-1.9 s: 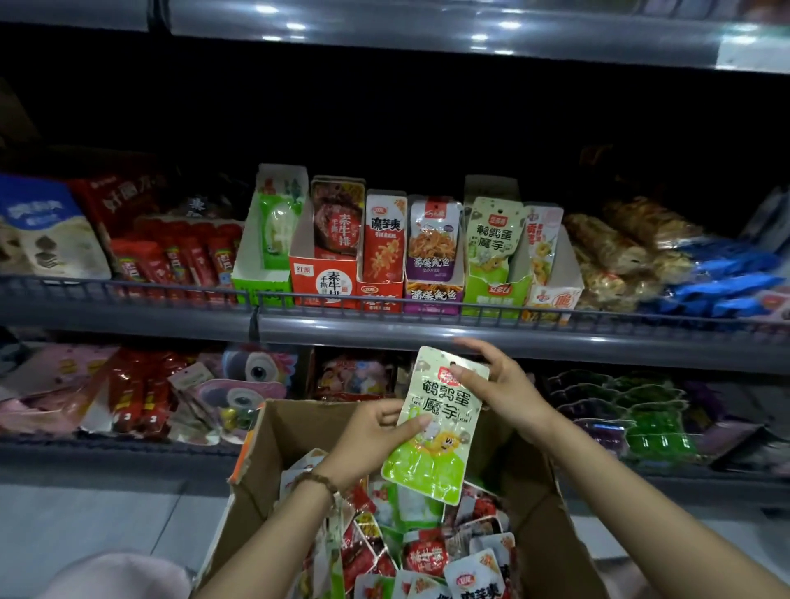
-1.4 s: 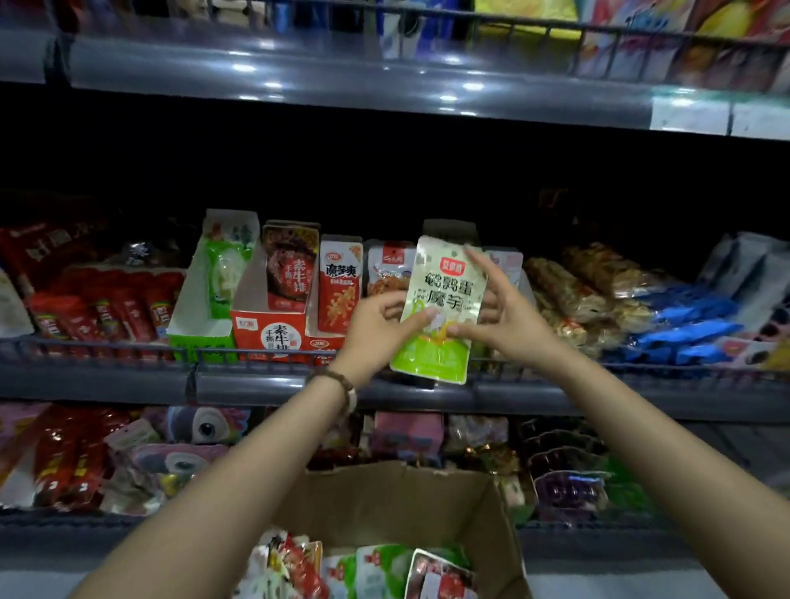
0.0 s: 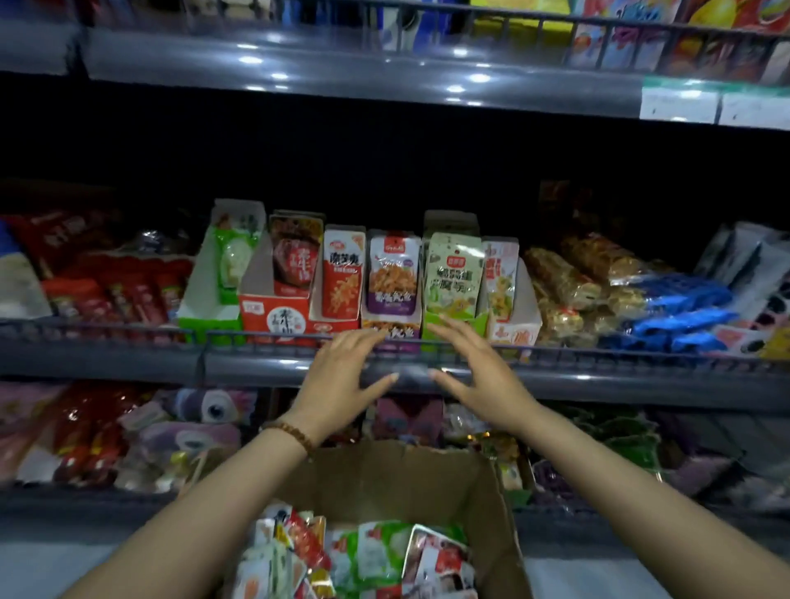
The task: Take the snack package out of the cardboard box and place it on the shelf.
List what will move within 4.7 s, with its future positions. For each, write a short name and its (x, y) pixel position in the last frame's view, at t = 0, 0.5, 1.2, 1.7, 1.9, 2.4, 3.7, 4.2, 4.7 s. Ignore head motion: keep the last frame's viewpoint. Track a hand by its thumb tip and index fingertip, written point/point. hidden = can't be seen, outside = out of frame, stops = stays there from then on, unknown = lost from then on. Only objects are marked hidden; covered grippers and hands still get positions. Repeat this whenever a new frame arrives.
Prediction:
green bamboo shoot packet: (383, 553) (383, 553) (386, 552) (349, 501) (332, 461) (258, 359) (242, 258) (229, 260) (228, 258)
left hand: (400, 373)/(387, 327) (327, 559)/(317, 513) (374, 546)/(368, 549) (336, 439)/(331, 457) (302, 381)/(305, 392) (249, 365)/(270, 368) (209, 296)/(192, 259) (194, 290)/(193, 268) (267, 434)/(260, 378)
right hand: (425, 370)/(423, 321) (378, 553)/(393, 528) (409, 535)/(410, 560) (358, 487)/(357, 465) (326, 442)/(320, 430) (277, 335)/(280, 319) (239, 247)/(248, 215) (231, 248)/(244, 202) (304, 399)/(300, 352)

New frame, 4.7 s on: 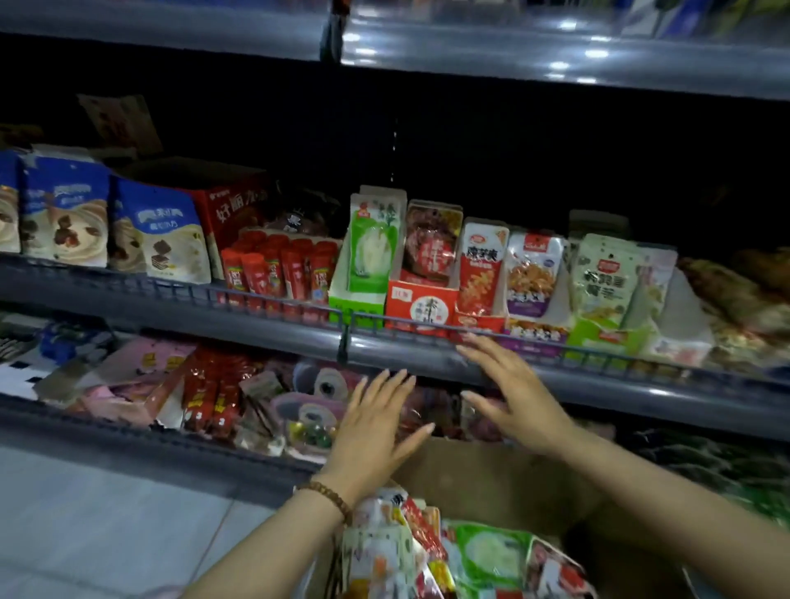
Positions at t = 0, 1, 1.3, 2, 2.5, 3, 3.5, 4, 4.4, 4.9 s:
green bamboo shoot packet: (491, 556) (480, 553) (484, 559) (427, 470) (403, 364) (391, 217) (375, 250) (372, 251) (369, 241) (369, 241)
left hand: (432, 421)/(415, 365) (456, 549)/(431, 510) (458, 548)/(432, 514) (436, 475)/(446, 467) (402, 371)/(406, 378) (347, 266)/(325, 236) (354, 286)/(337, 249) (366, 297)/(348, 255) (438, 415)/(415, 364) (457, 539)/(418, 489)
right hand: (461, 391)/(456, 343) (492, 572)/(494, 524) (495, 558)/(506, 546) (467, 447)/(452, 431) (428, 353)/(414, 296) (400, 206)/(420, 180) (371, 237)/(390, 198) (377, 242)/(390, 196) (463, 399)/(462, 346) (484, 554)/(488, 546)

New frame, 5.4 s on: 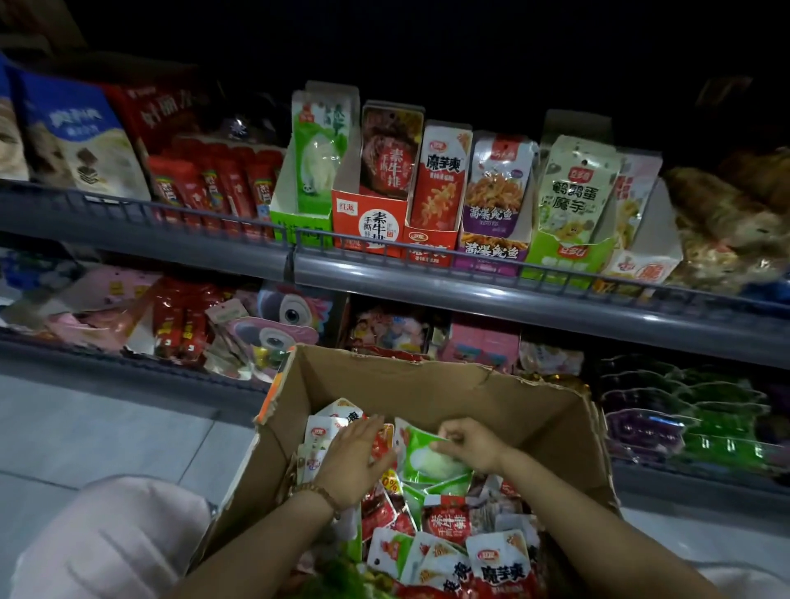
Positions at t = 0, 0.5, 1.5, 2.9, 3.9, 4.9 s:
green bamboo shoot packet: (432, 461) (419, 369) (306, 209) (318, 158) stops
dark red vegetarian steak packet: (447, 521) (447, 521) hidden hidden (447, 509) (370, 311)
left hand: (406, 441)/(384, 411) (372, 352)/(358, 337) (295, 216)/(301, 239) (307, 231)/(291, 184) (432, 472)/(422, 441) (379, 287)/(392, 293)
right hand: (430, 445)/(445, 451) (427, 351)/(431, 360) (320, 200)/(317, 128) (322, 179)/(332, 115) (481, 497)/(486, 500) (420, 280)/(421, 255)

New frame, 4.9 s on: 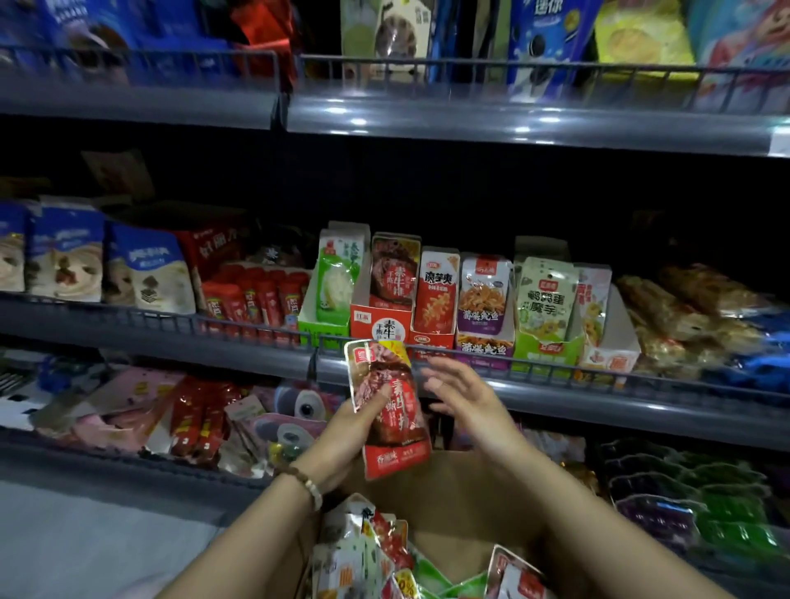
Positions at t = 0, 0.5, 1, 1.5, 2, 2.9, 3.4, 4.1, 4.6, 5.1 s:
dark red vegetarian steak packet: (388, 408) (393, 345) (405, 255) (399, 284) (393, 282) (392, 274) (392, 274) (392, 274) (392, 274) hidden
dark red vegetarian steak packet: (516, 577) hidden hidden hidden hidden (505, 577) (459, 530) (382, 388) (371, 333) (395, 250)
left hand: (395, 387)/(405, 391) (391, 320)/(393, 330) (368, 280)/(362, 273) (367, 295)/(365, 265) (382, 299)/(363, 269) (424, 560)/(405, 519) (446, 488)/(421, 525) (392, 381)/(395, 362) (361, 302)/(369, 324) (384, 302)/(378, 318)
right hand: (428, 381)/(427, 359) (406, 321)/(399, 280) (407, 235)/(418, 211) (402, 260)/(405, 240) (397, 268)/(401, 237) (496, 557)/(502, 567) (452, 453)/(450, 455) (391, 349)/(386, 341) (390, 313)/(381, 275) (405, 237)/(410, 221)

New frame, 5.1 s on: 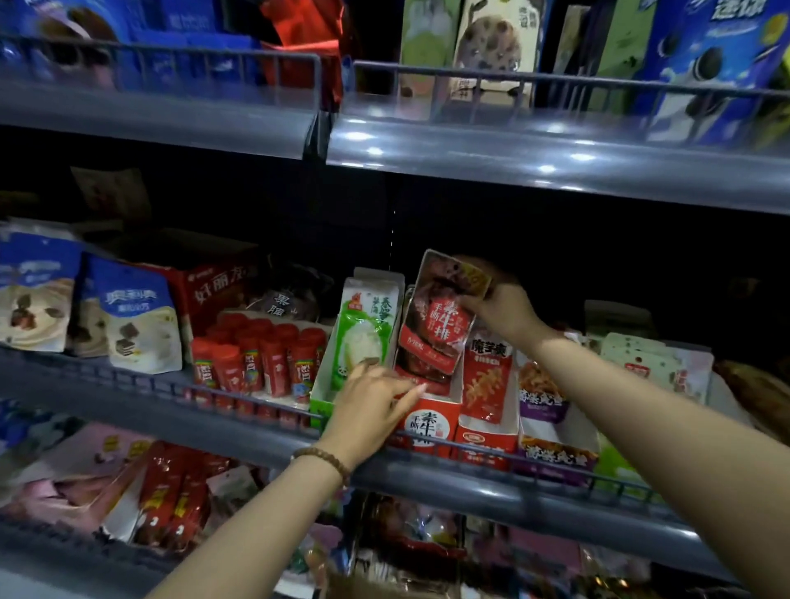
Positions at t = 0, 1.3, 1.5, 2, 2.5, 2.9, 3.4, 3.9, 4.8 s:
dark red vegetarian steak packet: (442, 314) (428, 347) stops
red and white konjac packet: hidden hidden outside outside (535, 592) (512, 430) (497, 354) (487, 369) (494, 383)
left hand: (428, 387)/(416, 403) outside outside outside (528, 565)/(536, 584) (497, 415)/(505, 421) (481, 407)/(459, 374) (483, 411)/(461, 373) outside
right hand: (454, 296)/(459, 275) outside outside outside (549, 480)/(537, 468) (527, 406)/(525, 340) (503, 325)/(513, 299) (486, 364)/(483, 311) outside

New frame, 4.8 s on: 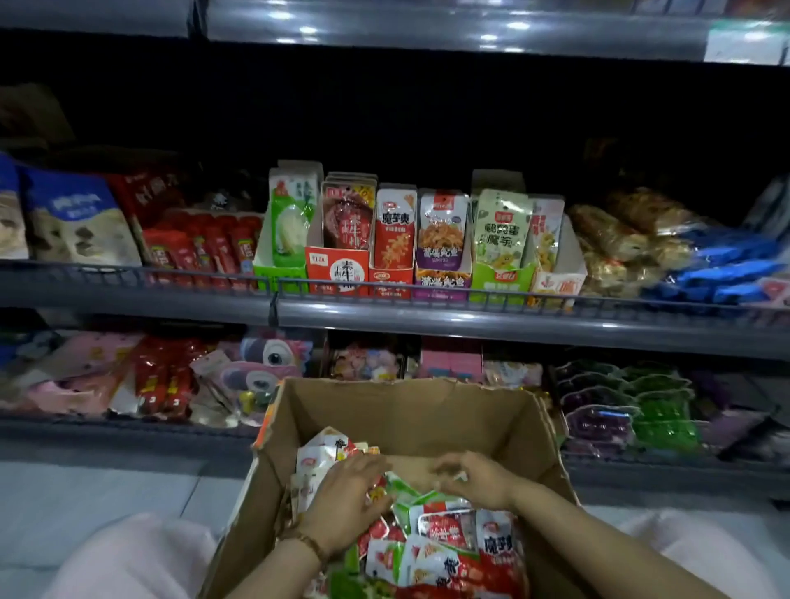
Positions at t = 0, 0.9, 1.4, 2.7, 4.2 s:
dark red vegetarian steak packet: (444, 529) (412, 415) (353, 373) (346, 216) (348, 218)
left hand: (401, 489)/(394, 456) (404, 407)/(390, 377) (325, 330)/(355, 344) (324, 223)/(318, 214) (384, 481)/(375, 462)
right hand: (432, 483)/(428, 473) (425, 384)/(417, 386) (364, 353)/(353, 339) (344, 194)/(345, 175) (430, 513)/(435, 508)

